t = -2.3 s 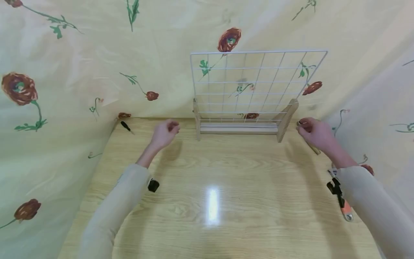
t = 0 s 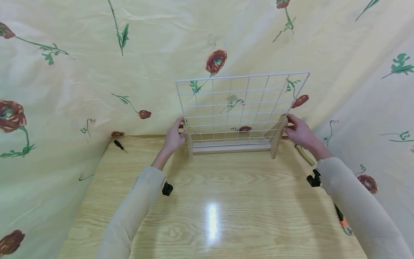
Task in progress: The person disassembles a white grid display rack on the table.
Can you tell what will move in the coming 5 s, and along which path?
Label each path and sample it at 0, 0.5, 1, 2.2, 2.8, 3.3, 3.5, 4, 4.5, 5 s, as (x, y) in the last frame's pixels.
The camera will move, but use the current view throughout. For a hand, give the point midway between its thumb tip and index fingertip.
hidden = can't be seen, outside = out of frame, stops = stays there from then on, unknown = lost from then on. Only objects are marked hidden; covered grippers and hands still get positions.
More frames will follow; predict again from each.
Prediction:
white wire grid panel: (236, 114) (236, 116) (235, 117) (233, 122) (232, 126) (230, 128) (230, 130) (229, 132) (228, 133) (227, 136)
wooden rack stand: (232, 147) (231, 149) (231, 150) (230, 155) (229, 158) (228, 162) (228, 162) (227, 164) stops
left hand: (193, 127) (192, 129) (192, 131) (190, 139) (188, 143) (186, 146) (185, 148) (184, 150) (183, 152) (182, 156)
right hand: (290, 121) (289, 123) (289, 123) (288, 126) (287, 129) (285, 131) (285, 132) (284, 134) stops

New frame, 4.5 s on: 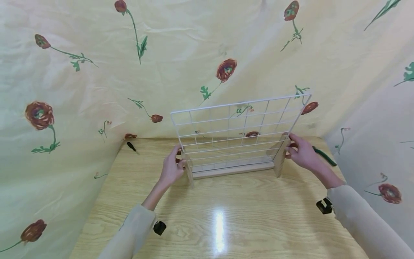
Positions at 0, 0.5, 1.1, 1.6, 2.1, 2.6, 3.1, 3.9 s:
white wire grid panel: (236, 138) (235, 141) (232, 144) (230, 146) (229, 147) (226, 149) (223, 151) (220, 154)
wooden rack stand: (234, 170) (233, 171) (231, 174) (229, 175) (228, 176) (226, 178) (224, 180) (221, 182)
left hand: (192, 155) (190, 158) (188, 162) (186, 165) (183, 168) (180, 172) (178, 174) (174, 179)
right hand: (291, 141) (291, 143) (289, 145) (286, 146) (284, 147) (281, 148) (279, 148) (276, 150)

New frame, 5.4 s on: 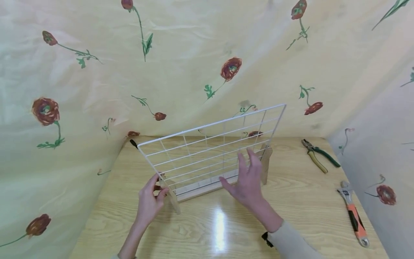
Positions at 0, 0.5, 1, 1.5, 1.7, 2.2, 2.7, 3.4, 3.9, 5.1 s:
white wire grid panel: (217, 155) (217, 155) (216, 155) (216, 148) (216, 144) (217, 137) (217, 131) (225, 122) (247, 132) (273, 157)
right hand: (236, 164) (222, 155) (222, 151) (222, 146) (221, 143) (222, 137) (223, 131) (232, 121) (256, 132) (284, 155)

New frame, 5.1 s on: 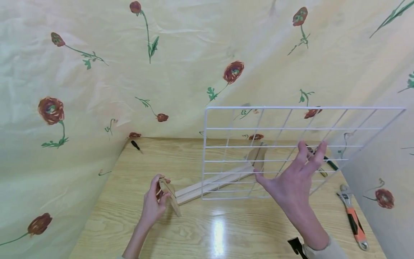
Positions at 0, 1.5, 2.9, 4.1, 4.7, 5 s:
white wire grid panel: (274, 158) (269, 159) (265, 161) stops
wooden rack stand: (217, 182) (203, 175) (199, 175) (194, 174) stops
left hand: (176, 185) (170, 192) (168, 196) (166, 198) stops
right hand: (285, 157) (280, 157) (277, 158) stops

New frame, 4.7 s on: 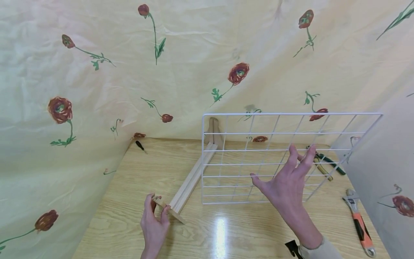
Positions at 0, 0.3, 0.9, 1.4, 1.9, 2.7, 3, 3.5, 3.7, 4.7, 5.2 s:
left hand: (168, 199) (168, 200) (168, 202) (168, 202) (169, 202) (171, 204) (173, 204) (177, 206) (178, 207) (180, 204) (181, 202)

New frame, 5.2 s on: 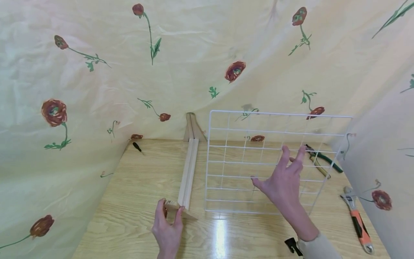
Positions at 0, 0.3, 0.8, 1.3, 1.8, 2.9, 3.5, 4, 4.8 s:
white wire grid panel: (265, 167) (263, 166) (261, 166) (258, 168) (255, 170) (250, 174) (249, 177) stops
right hand: (275, 164) (272, 161) (269, 159) (264, 160) (261, 160) (255, 166) (253, 168) stops

